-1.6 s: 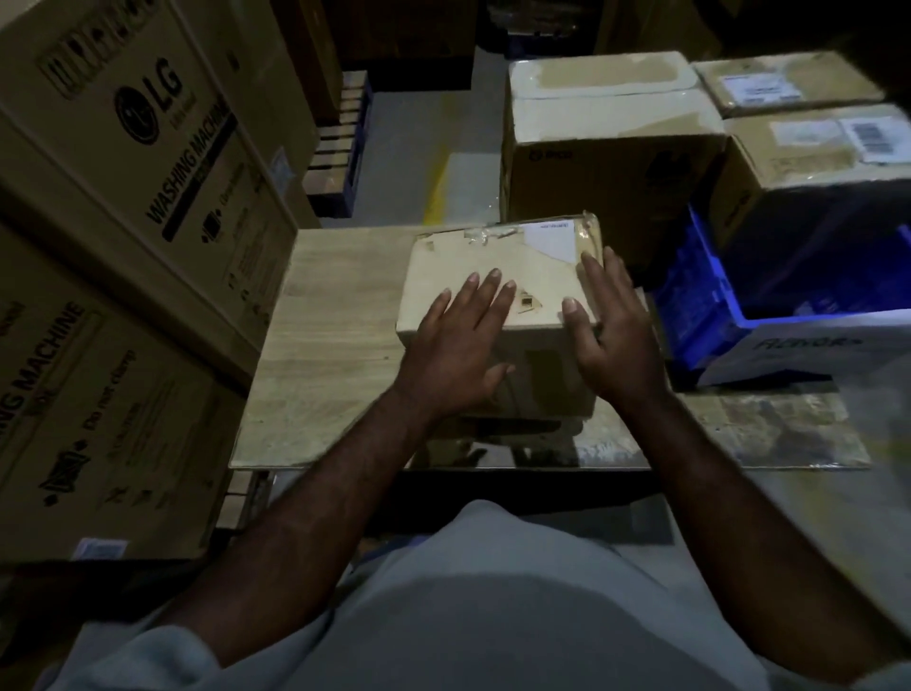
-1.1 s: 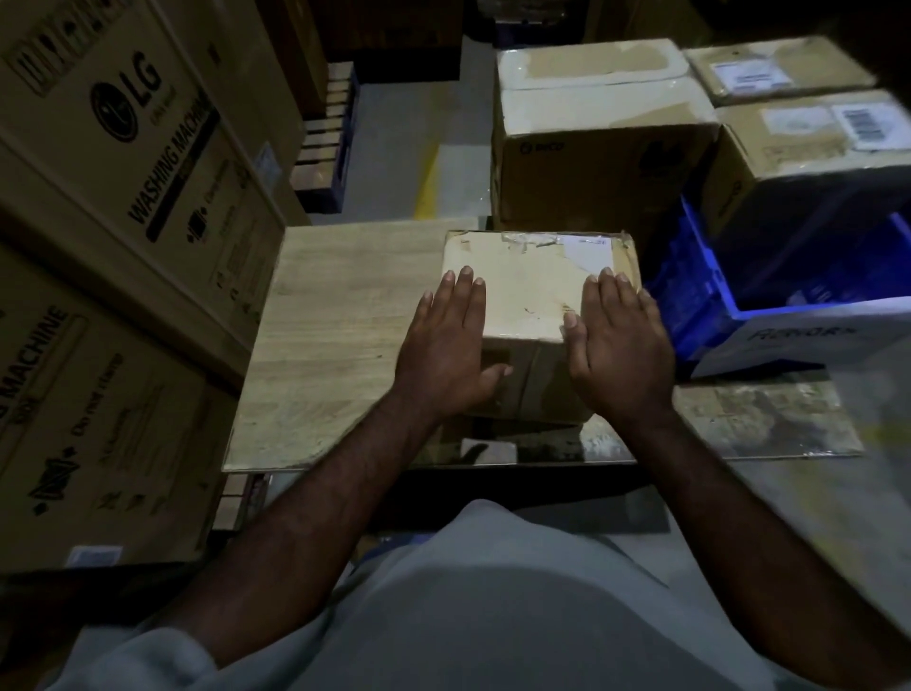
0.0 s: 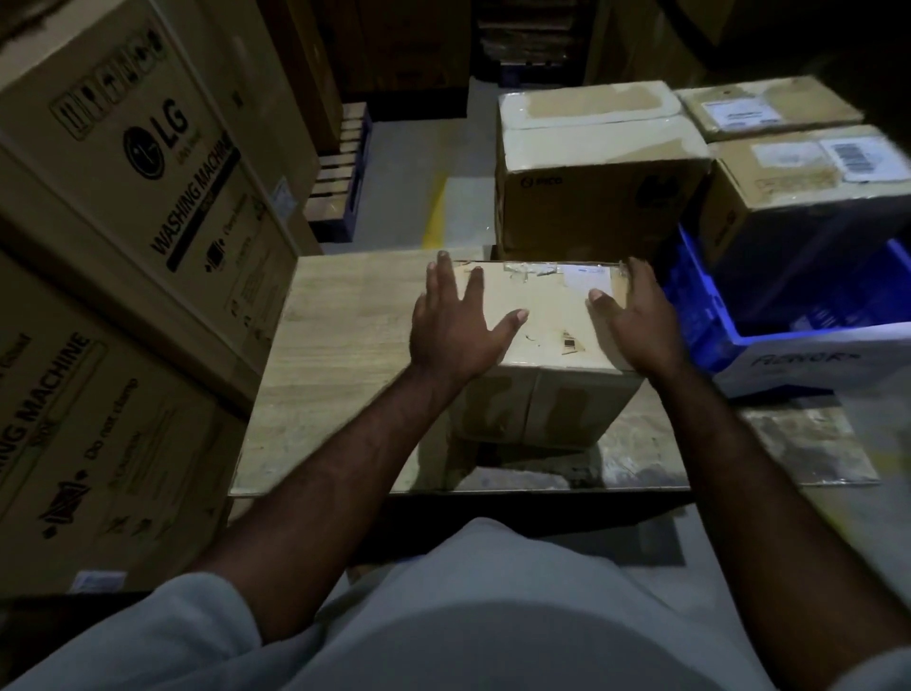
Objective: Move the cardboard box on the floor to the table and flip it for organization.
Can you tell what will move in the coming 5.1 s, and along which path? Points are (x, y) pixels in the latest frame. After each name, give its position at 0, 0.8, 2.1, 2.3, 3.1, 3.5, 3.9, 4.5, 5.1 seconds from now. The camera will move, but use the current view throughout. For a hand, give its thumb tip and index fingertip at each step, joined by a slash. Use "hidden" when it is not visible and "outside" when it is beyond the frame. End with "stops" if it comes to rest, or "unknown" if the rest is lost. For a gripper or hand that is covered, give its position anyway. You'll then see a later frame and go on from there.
small cardboard box with torn label: (544, 346) (475, 350) (480, 364) (480, 361) (400, 281) (417, 257) (429, 250) (430, 248) (421, 258)
left hand: (520, 310)/(471, 269) (410, 312)/(381, 298) (424, 400)/(405, 378) (422, 401)/(405, 378) (346, 298)/(320, 279) (370, 266)/(345, 251) (384, 259)/(359, 239) (390, 267)/(362, 244) (406, 378)/(394, 337)
right hand: (593, 290)/(625, 259) (504, 429)/(493, 372) (535, 402)/(536, 371) (537, 398)/(553, 363) (438, 310)/(447, 269) (469, 284)/(459, 277) (465, 280)/(464, 255) (465, 292)/(459, 253) (430, 377)/(438, 337)

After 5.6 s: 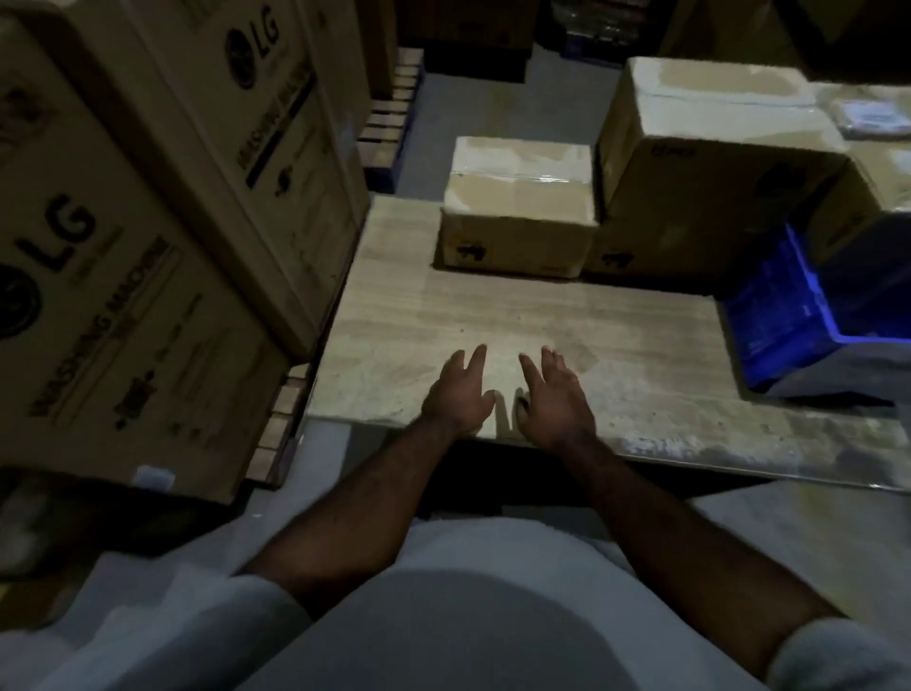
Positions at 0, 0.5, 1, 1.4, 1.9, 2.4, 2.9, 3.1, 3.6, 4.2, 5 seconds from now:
taped PICO cardboard box with barcode labels: hidden hidden outside outside outside outside outside outside outside outside (510, 546)
left hand: (494, 390)/(478, 343) (478, 573)/(439, 520) outside outside outside outside outside outside outside outside (466, 556)/(382, 524)
right hand: (522, 395)/(530, 349) (521, 587)/(510, 524) outside outside outside outside outside outside outside outside (585, 585)/(594, 514)

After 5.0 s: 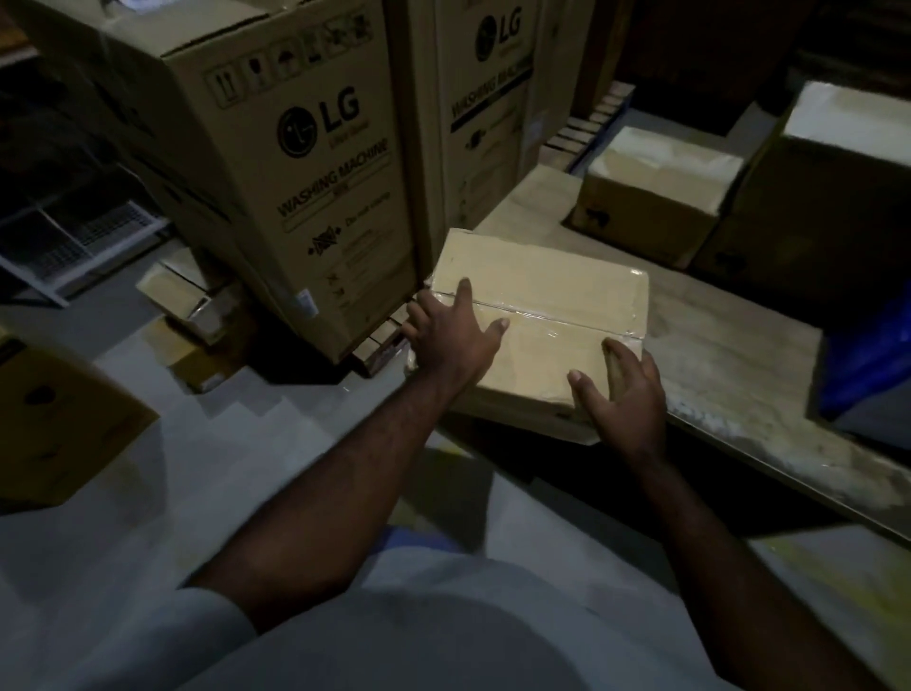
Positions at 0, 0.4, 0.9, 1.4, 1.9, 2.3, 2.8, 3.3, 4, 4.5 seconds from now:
taped PICO cardboard box with barcode labels: (534, 332) (573, 270) (603, 260) (611, 268) stops
left hand: (503, 321)/(461, 283) (550, 253)/(523, 224) (578, 252)/(564, 221) (579, 256)/(571, 229) (566, 290)/(570, 242) (563, 300)/(571, 244) (574, 262)/(567, 244) (582, 241)/(579, 217) (576, 241)/(576, 221) (565, 259)/(556, 226)
right hand: (573, 376)/(602, 345) (594, 299)/(626, 282) (622, 284)/(656, 271) (628, 286)/(661, 274) (616, 294)/(657, 276) (615, 325)/(661, 281) (615, 289)/(656, 280) (639, 265)/(675, 256) (640, 270)/(674, 258) (642, 271)/(676, 264)

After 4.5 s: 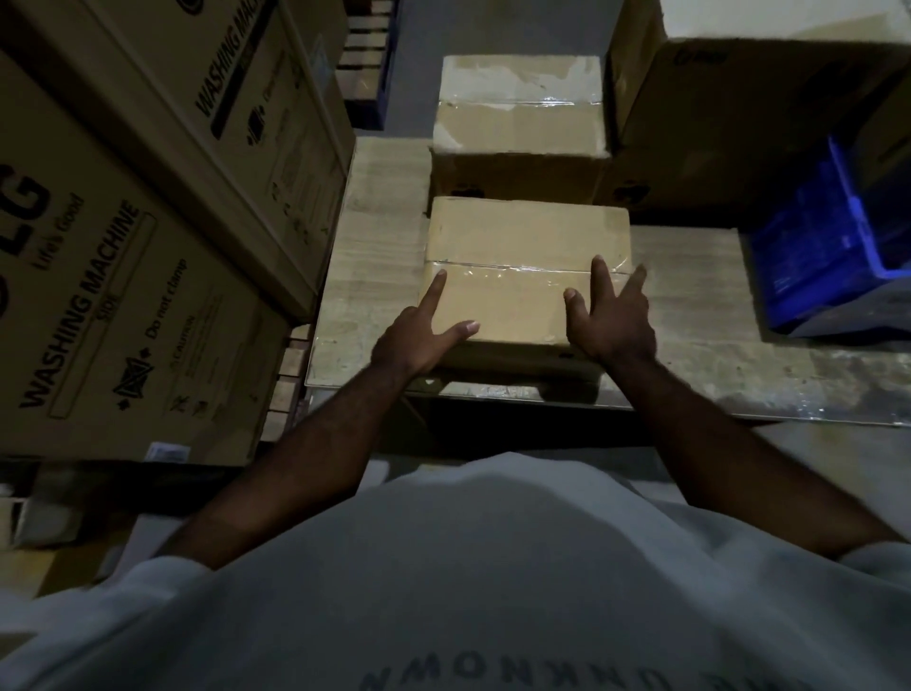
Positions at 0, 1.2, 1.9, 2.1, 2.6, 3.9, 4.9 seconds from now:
taped PICO cardboard box with barcode labels: (524, 288) (541, 288) (542, 281) (541, 282) (542, 283) (553, 315) (565, 315)
left hand: (477, 322)/(440, 270) (446, 229)/(440, 211) (444, 222)/(445, 258) (446, 224)/(444, 253) (464, 328)/(446, 320) (466, 293)/(447, 317) (478, 271)/(463, 278)
right hand: (571, 292)/(601, 260) (658, 248)/(671, 217) (652, 238)/(663, 211) (658, 244)/(658, 225) (650, 305)/(636, 304) (635, 304)/(634, 303) (666, 302)/(675, 298)

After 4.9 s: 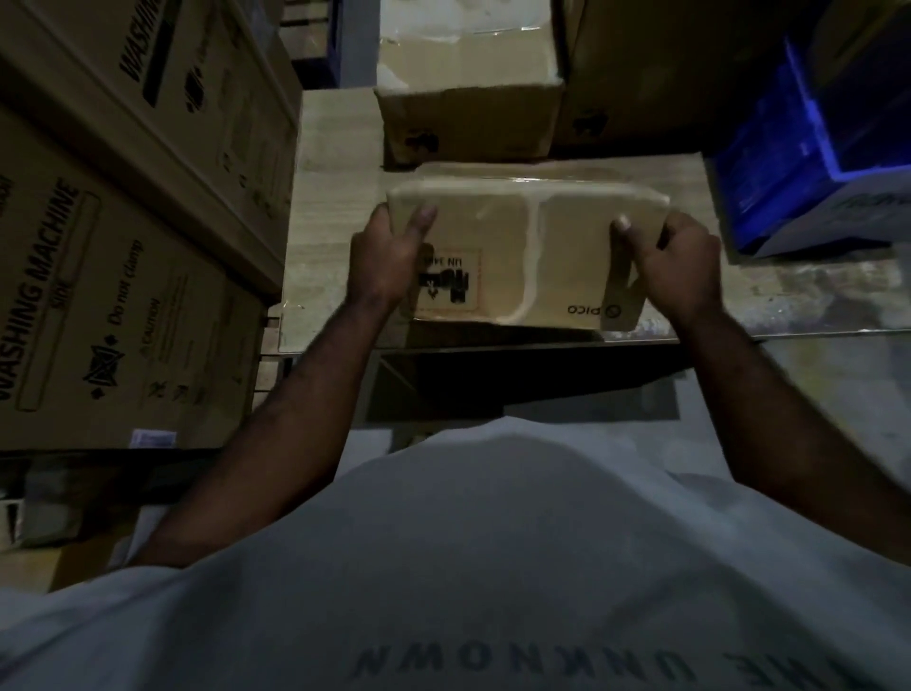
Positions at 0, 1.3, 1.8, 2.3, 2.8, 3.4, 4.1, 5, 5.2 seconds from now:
taped PICO cardboard box with barcode labels: (524, 249) (536, 202) (531, 238) (500, 153) (582, 210) (582, 211) (490, 206) (533, 199) (492, 173)
left hand: (427, 208)/(415, 219) (477, 252)/(435, 210) (462, 201)/(419, 200) (520, 184)/(488, 69) (574, 291)/(621, 199) (550, 234)/(472, 160) (590, 240)/(565, 159) (488, 146)/(397, 118) (566, 141)/(507, 92)
right hand: (620, 221)/(631, 219) (674, 143)/(677, 131) (638, 129)/(660, 122) (636, 196)/(616, 208) (714, 181)/(658, 189) (671, 188)/(676, 156) (616, 204)/(590, 222) (618, 198)/(636, 178) (612, 195)/(609, 202)

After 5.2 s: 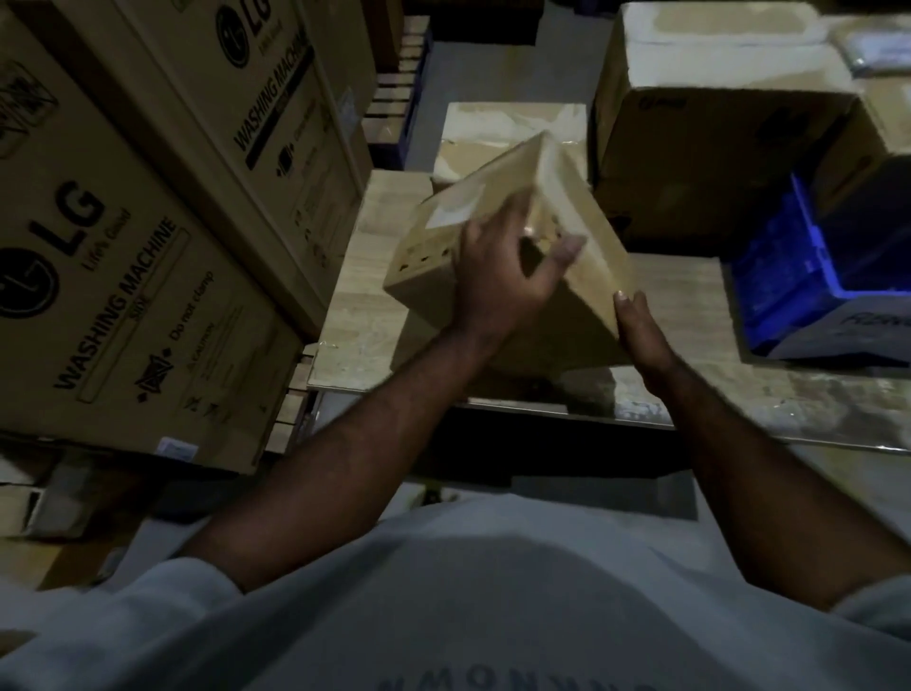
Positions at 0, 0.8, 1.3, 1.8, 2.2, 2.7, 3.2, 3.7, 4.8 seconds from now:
taped PICO cardboard box with barcode labels: (515, 254) (620, 297) (621, 296) (604, 291) (558, 303) (545, 301) (553, 302) (550, 311) (550, 311)
left hand: (572, 237)/(531, 194) (581, 294)/(530, 243) (559, 261)/(532, 244) (523, 312)/(500, 263) (469, 343)/(445, 295) (532, 354)/(509, 367) (501, 298)/(482, 297) (531, 338)/(511, 288) (540, 323)/(501, 286)
right hand: (619, 284)/(621, 290) (706, 305)/(673, 304) (720, 243)/(694, 255) (678, 276)/(703, 244) (565, 376)/(581, 355) (600, 271)/(626, 230) (612, 322)/(646, 305) (572, 350)/(601, 294) (566, 328)/(601, 296)

